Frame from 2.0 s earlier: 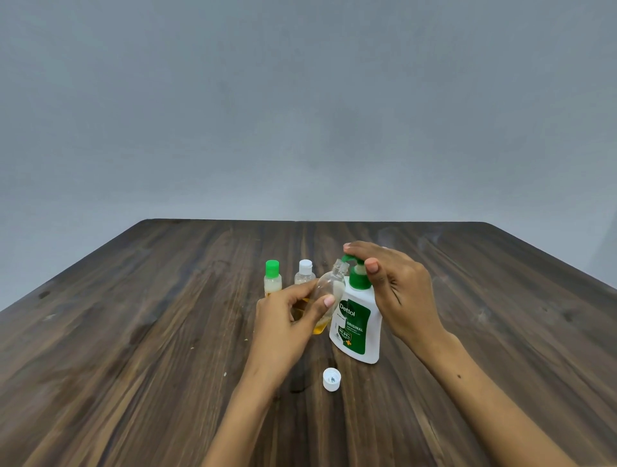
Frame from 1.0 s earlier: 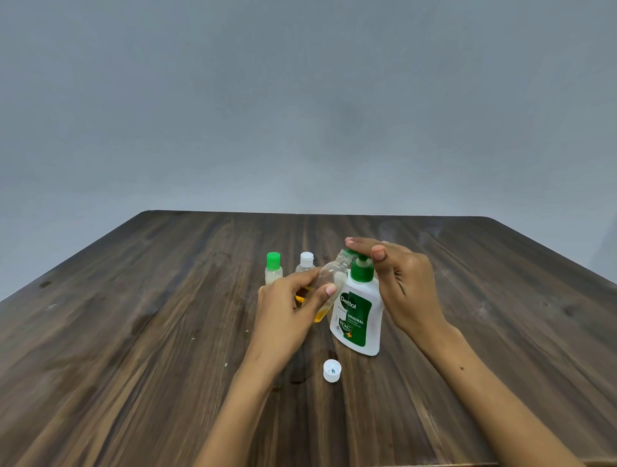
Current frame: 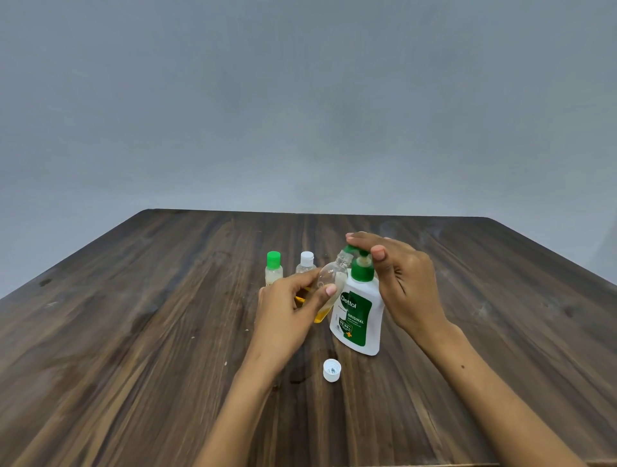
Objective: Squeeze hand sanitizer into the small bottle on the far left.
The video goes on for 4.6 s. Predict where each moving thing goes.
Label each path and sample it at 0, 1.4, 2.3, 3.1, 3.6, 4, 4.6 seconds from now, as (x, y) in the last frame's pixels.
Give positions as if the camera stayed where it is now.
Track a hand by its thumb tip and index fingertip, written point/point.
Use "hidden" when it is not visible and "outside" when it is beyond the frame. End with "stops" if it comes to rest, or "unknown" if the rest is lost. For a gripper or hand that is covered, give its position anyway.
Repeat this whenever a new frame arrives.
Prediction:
right hand: (382, 239)/(351, 238) (373, 249)/(349, 240) (374, 246)/(349, 240) (375, 243)/(349, 242) (378, 247)/(350, 244) stops

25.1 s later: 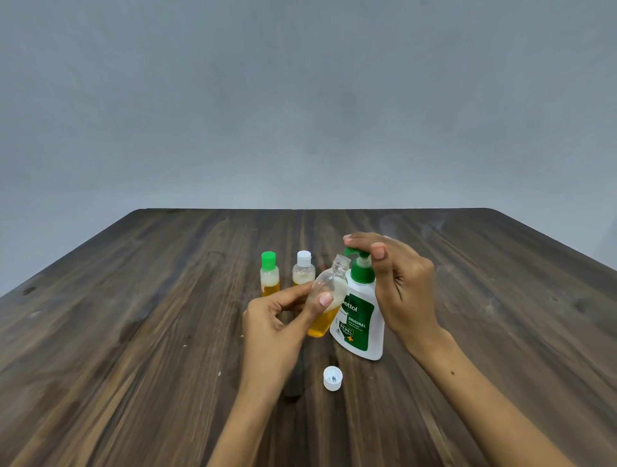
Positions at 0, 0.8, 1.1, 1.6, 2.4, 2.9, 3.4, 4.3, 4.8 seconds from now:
right hand: (383, 238)/(353, 240) (383, 239)/(351, 239) (378, 245)/(349, 239) (376, 249)/(350, 242) stops

